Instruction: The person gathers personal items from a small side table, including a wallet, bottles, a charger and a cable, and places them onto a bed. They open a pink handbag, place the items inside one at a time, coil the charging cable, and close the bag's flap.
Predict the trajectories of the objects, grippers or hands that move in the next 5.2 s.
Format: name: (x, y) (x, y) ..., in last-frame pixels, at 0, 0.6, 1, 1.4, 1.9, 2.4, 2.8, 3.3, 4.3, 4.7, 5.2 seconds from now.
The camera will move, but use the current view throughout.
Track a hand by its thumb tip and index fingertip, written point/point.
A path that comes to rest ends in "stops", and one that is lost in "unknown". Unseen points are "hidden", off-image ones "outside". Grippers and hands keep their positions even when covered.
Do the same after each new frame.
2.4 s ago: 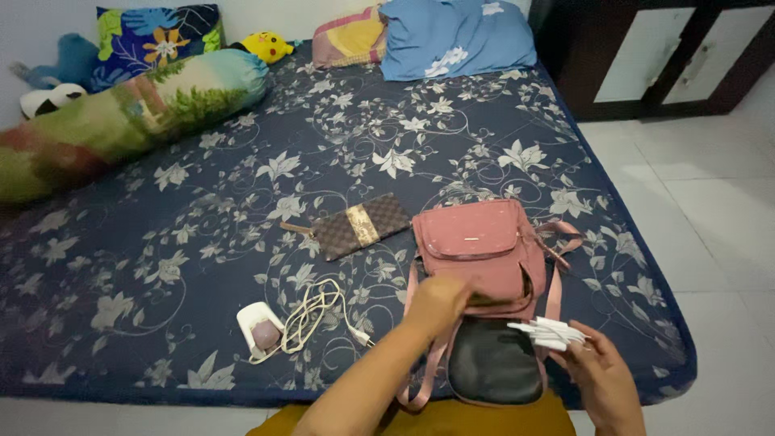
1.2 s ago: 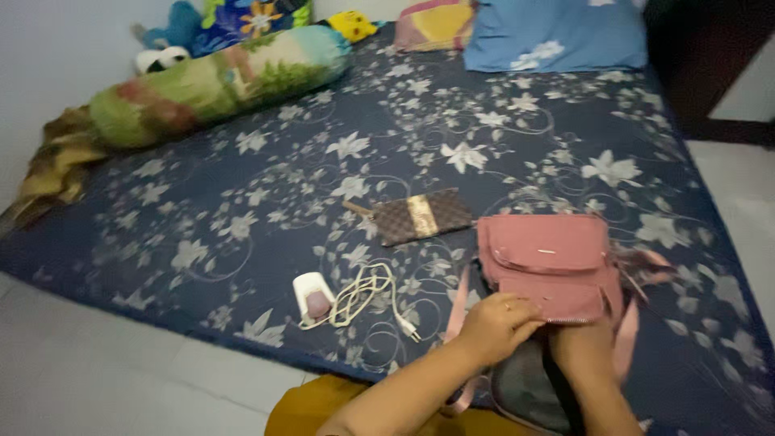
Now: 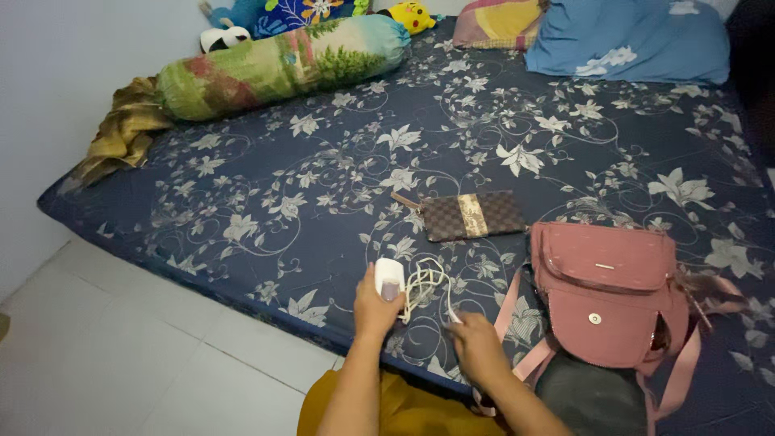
white corded plug-in device: (389, 279) (350, 267) (380, 260) (384, 253) (334, 260) (419, 270) (494, 321) (481, 296) (508, 337) (495, 312) (466, 282)
left hand: (406, 293)/(369, 258) (355, 263)/(342, 255) (373, 259)/(373, 250) (371, 263)/(385, 250) (322, 269)/(335, 252) (400, 277)/(417, 262) (475, 340)/(483, 297) (467, 314)/(456, 268) (480, 354)/(496, 309) (473, 323)/(472, 284) (461, 303)/(448, 267)

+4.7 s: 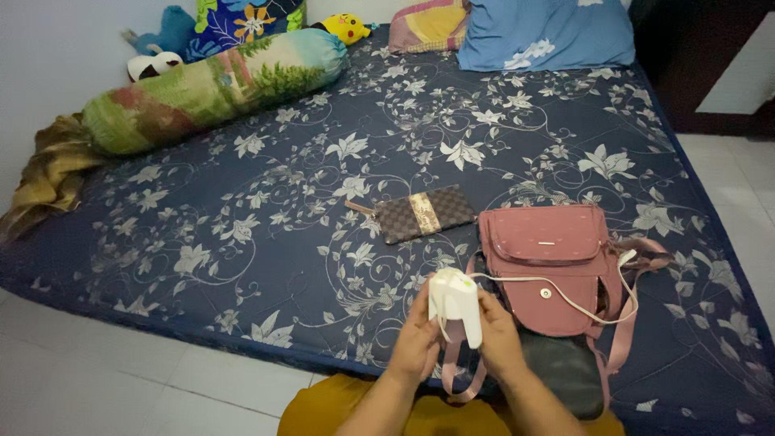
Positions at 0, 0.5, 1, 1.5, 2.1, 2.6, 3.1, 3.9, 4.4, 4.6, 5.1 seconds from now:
white corded plug-in device: (454, 302) (423, 277) (464, 334) (442, 284) (399, 267) (401, 269) (453, 337) (455, 296) (542, 335) (580, 347) (572, 324)
left hand: (440, 316)/(434, 278) (425, 299)/(408, 266) (444, 350)/(457, 307) (430, 300)/(417, 264) (403, 290)/(367, 258) (408, 294)/(372, 261) (441, 358)/(456, 314) (452, 319)/(429, 276) (526, 363)/(531, 321) (534, 354)/(548, 309) (534, 260)/(533, 252)
right hand: (468, 299)/(457, 284) (456, 339)/(454, 327) (490, 310)/(474, 301) (467, 319)/(461, 301) (438, 349)/(438, 334) (421, 356)/(413, 365) (497, 326)/(493, 316) (475, 326)/(462, 301) (548, 356)/(545, 323) (582, 362)/(591, 334) (563, 329)/(586, 307)

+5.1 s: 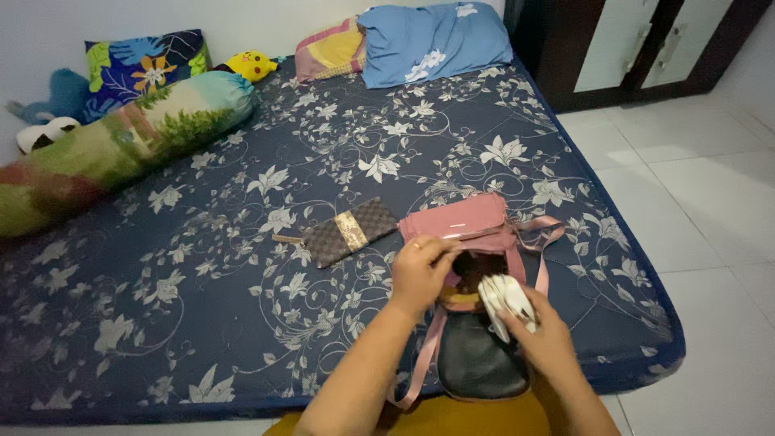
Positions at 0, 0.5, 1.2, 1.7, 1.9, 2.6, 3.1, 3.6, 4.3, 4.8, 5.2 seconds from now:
pink backpack: (465, 254) (464, 252) (467, 256) (480, 263) (483, 266) (479, 265) (471, 260) (464, 256) stops
brown checkered wallet: (350, 230) (350, 230) (350, 230) (350, 230) (350, 230) (384, 237) (495, 350) (539, 343) (524, 304) (514, 295) (505, 288)
left hand: (455, 253)/(452, 245) (471, 273)/(473, 263) (466, 317)/(483, 277) (489, 318)/(487, 278) (493, 319)/(501, 282) (490, 309)/(493, 276) (478, 314)/(477, 284) (458, 285)/(468, 276) (483, 275)/(484, 263) (495, 304)/(506, 287) (487, 297)/(501, 276)
right hand: (498, 310)/(515, 284) (447, 240)/(449, 212) (476, 299)/(472, 276) (386, 292)/(385, 284) (336, 260)/(338, 242) (397, 246)/(407, 223) (544, 335)/(536, 332) (580, 352)/(583, 328) (542, 328)/(548, 312) (506, 257)/(502, 236) (476, 257)/(467, 256)

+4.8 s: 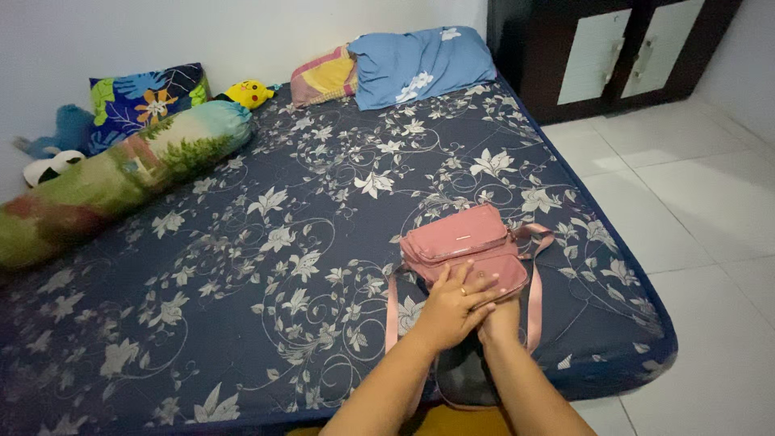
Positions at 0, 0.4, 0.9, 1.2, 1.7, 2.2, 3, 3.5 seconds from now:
pink backpack: (465, 258) (460, 259) (457, 258) (456, 258) (461, 259) (456, 258) (469, 276) (471, 280)
brown checkered wallet: (510, 300) (501, 293) (489, 285) (481, 289) hidden hidden hidden hidden
left hand: (492, 309)/(501, 292) (483, 303)/(496, 282) (469, 284)/(474, 269) (467, 279)/(466, 266) (491, 313)/(501, 289) (463, 299)/(487, 278) (464, 351)/(487, 334) (466, 338)/(475, 298)
right hand: (499, 263)/(495, 243) (471, 264)/(462, 264) (485, 316)/(488, 291) (496, 278)/(493, 261) (497, 260)/(514, 251) (493, 299)/(498, 281) (510, 340)/(509, 315) (497, 350)/(495, 326)

